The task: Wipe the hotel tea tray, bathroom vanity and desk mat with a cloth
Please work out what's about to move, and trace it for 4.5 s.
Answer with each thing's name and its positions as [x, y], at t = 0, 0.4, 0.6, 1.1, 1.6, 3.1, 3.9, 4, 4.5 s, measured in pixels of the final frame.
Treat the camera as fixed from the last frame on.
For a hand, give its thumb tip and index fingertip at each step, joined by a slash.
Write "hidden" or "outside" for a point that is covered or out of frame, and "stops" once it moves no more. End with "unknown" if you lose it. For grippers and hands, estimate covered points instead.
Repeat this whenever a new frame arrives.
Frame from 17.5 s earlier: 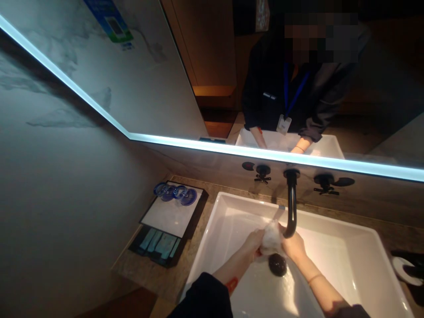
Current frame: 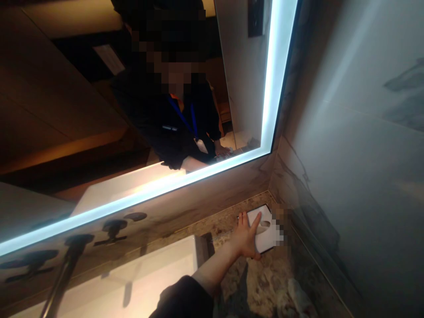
white cleaning cloth: hidden hidden hidden [296, 305] [285, 298] [266, 305] [322, 305] [321, 304] [324, 309]
soap pump bottle: hidden hidden hidden outside [230, 295] [226, 245] [228, 238] [229, 236] [222, 242]
left hand: [256, 267]/[258, 214] [257, 266]/[255, 214] [262, 263]/[260, 212] [245, 311]/[245, 289] [221, 301]/[222, 300] [220, 245]/[223, 245] [226, 236]/[224, 225] [230, 234]/[226, 218] [272, 262]/[252, 211]

